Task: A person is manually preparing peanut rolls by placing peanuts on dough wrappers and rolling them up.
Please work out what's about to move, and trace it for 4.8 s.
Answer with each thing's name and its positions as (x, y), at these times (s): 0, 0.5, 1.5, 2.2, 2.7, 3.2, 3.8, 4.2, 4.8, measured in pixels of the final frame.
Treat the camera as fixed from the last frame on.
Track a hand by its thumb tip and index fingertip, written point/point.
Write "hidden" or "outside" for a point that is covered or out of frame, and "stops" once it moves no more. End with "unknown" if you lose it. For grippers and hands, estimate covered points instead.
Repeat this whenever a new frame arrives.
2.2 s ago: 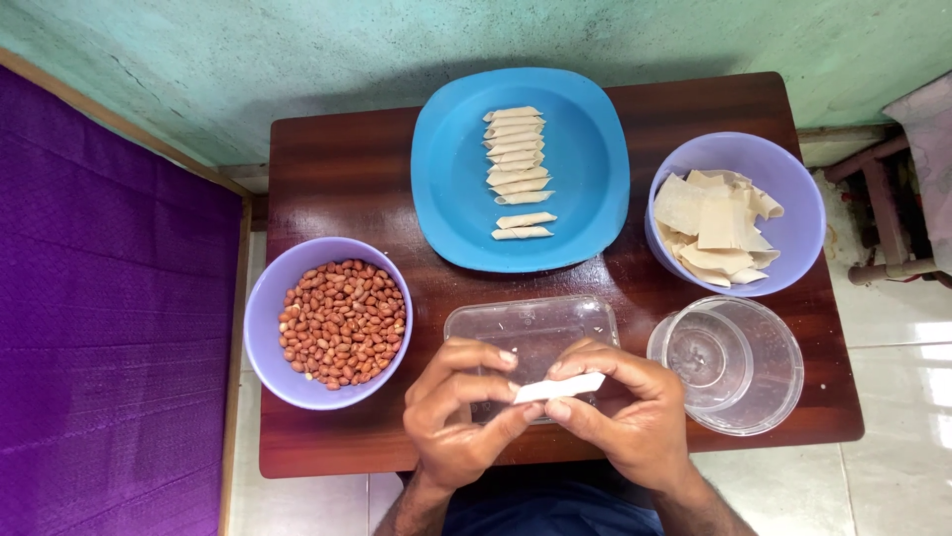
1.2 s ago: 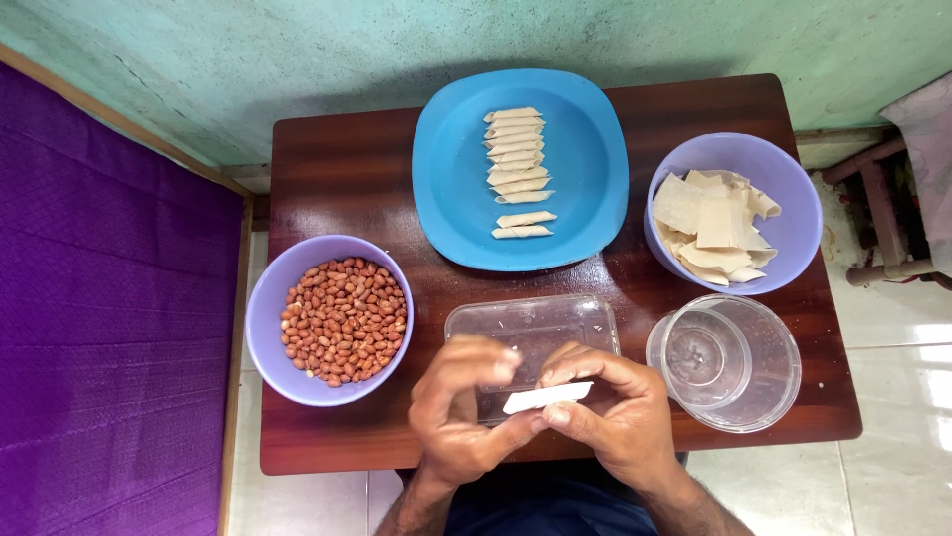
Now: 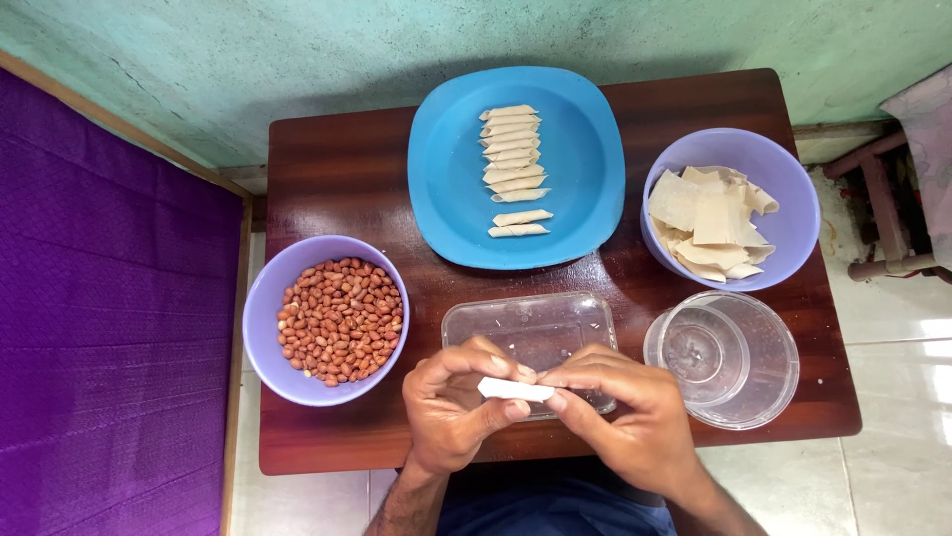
rolled dough peanut roll: (516, 390) (521, 365) (518, 353) (543, 372) (542, 383) (541, 388) (529, 387) (524, 381) (528, 374)
left hand: (528, 410)/(505, 373) (533, 383)/(505, 350) (532, 369)/(494, 343) (549, 384)/(525, 372) (549, 395)/(528, 383) (547, 399)/(525, 386) (542, 403)/(516, 385) (535, 396)/(500, 362) (536, 404)/(505, 369)
right hand: (549, 399)/(540, 385) (549, 374)/(550, 365) (547, 369)/(547, 369) (558, 391)/(569, 363) (555, 392)/(562, 378) (555, 393)/(562, 387) (554, 389)/(563, 378) (556, 387)/(566, 376) (542, 383)/(545, 364)

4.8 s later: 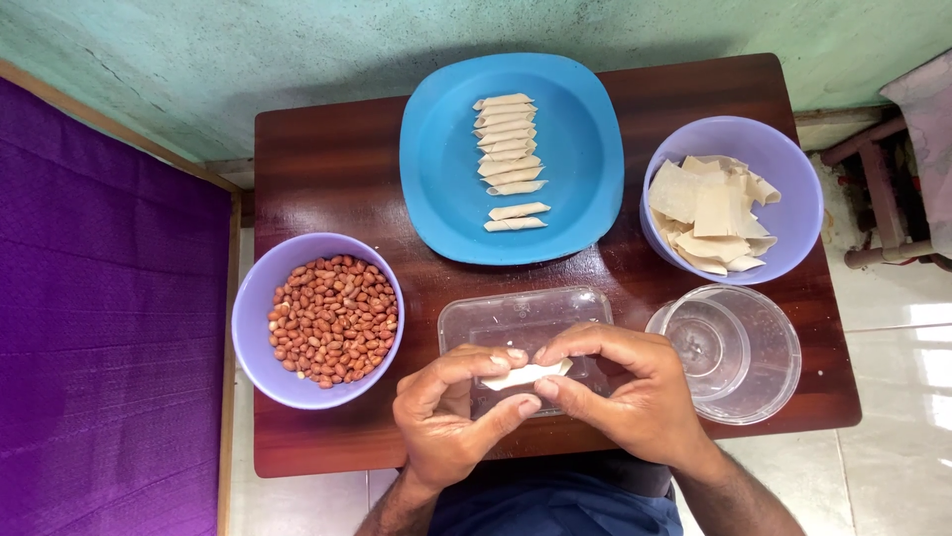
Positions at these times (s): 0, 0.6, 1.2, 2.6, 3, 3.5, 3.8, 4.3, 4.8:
rolled dough peanut roll: (527, 374) (531, 378) (551, 253) (515, 199) (513, 199) (516, 201) (519, 199) stops
left hand: (535, 404)/(503, 369) (525, 390)/(499, 379) (505, 306)/(493, 297) (495, 228)/(483, 218) (495, 226)/(485, 214) (498, 228)/(487, 220) (500, 230)/(494, 220) (495, 216)/(489, 215) (540, 178)/(492, 210)
right hand: (541, 383)/(544, 363) (538, 391)/(537, 370) (566, 271)/(572, 255) (532, 195)/(527, 191) (532, 192)/(524, 189) (536, 187)/(529, 181) (542, 187)/(532, 179) (562, 171)/(554, 163) (792, 167)/(789, 155)

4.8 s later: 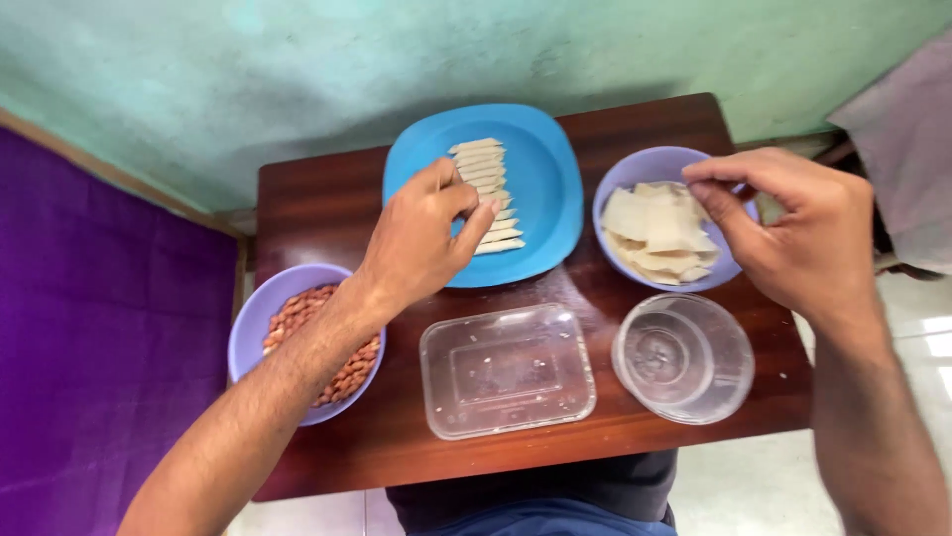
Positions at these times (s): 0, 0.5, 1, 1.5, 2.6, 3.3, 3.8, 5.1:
flat square dough wrapper: (668, 228) (668, 228) (674, 206) (717, 179) (691, 199) (690, 185) (694, 178) (682, 185)
left hand: (493, 203)/(454, 232) (605, 241)/(592, 230) (620, 231)/(647, 193) (618, 212)/(624, 200) (684, 176)/(719, 136) (677, 181)/(705, 124) (679, 173)/(700, 142) (686, 147)/(687, 149)
right hand: (695, 182)/(691, 172) (687, 238)/(670, 212) (677, 230)/(681, 220) (734, 160)/(728, 146) (718, 180)/(707, 149) (707, 164)/(695, 162) (706, 161)/(691, 176) (693, 163)/(688, 187)

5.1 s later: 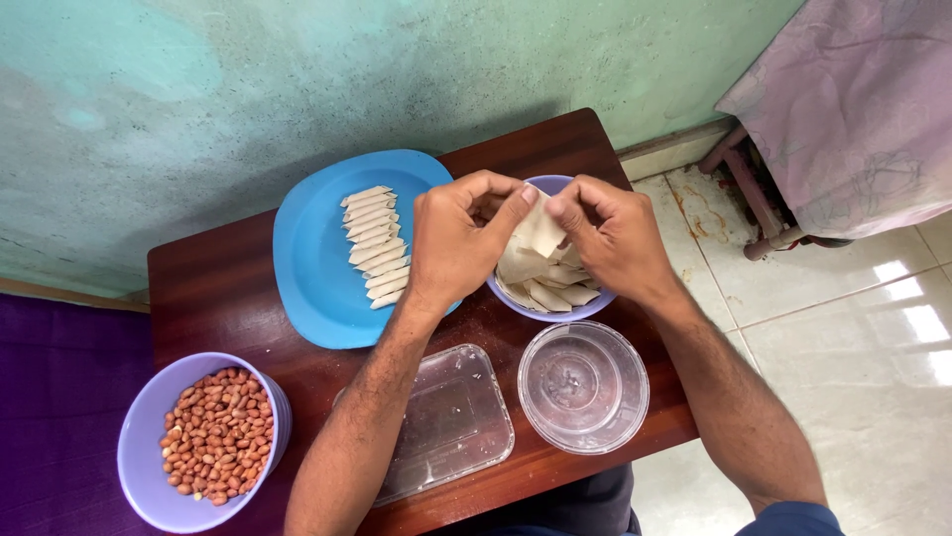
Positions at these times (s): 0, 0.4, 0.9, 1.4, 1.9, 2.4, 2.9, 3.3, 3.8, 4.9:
flat square dough wrapper: (540, 222) (547, 206) (550, 201) (551, 201) (554, 195) (555, 191) (558, 195) (558, 195) (556, 194) (535, 232)
left hand: (529, 188)/(533, 188) (531, 192)/(534, 188) (527, 183)/(534, 194) (526, 181)/(530, 177) (525, 184)/(526, 172) (526, 184)/(529, 175) (531, 188)/(534, 177) (528, 188)/(531, 175) (533, 192)/(530, 174) (531, 179)/(537, 209)
right hand: (546, 198)/(551, 220) (542, 197)/(541, 206) (539, 201)/(543, 200) (534, 204)/(547, 189) (542, 200)/(554, 173) (551, 188)/(558, 165) (545, 198)/(561, 162) (542, 205)/(555, 165) (563, 185)/(559, 170) (594, 168)/(562, 217)

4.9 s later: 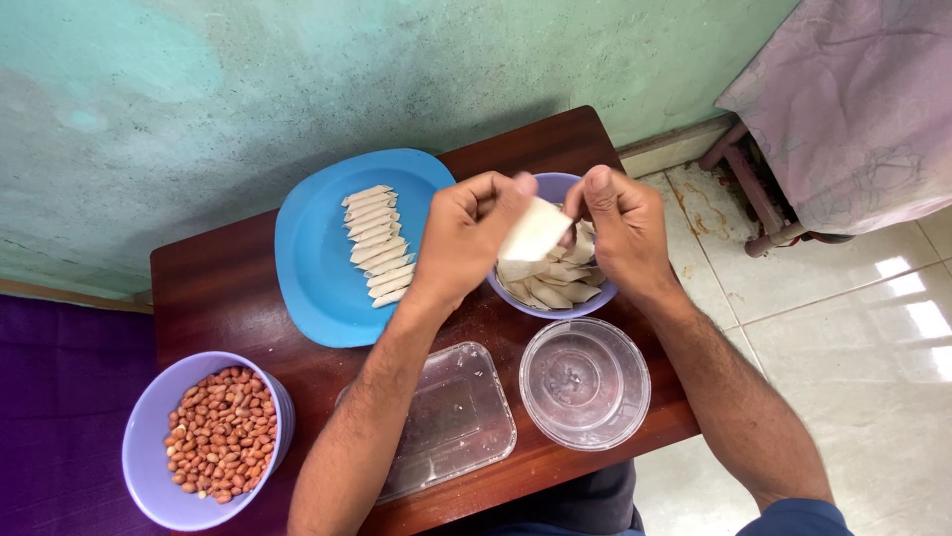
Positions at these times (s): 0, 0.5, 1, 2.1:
flat square dough wrapper: (535, 231) (520, 240) (552, 190) (550, 205)
left hand: (532, 178)/(537, 208) (535, 201)/(546, 218) (546, 193)/(546, 199) (554, 233)/(543, 212)
right hand: (595, 166)/(562, 216) (526, 238)/(530, 222) (589, 168)/(563, 184) (559, 186)/(554, 192)

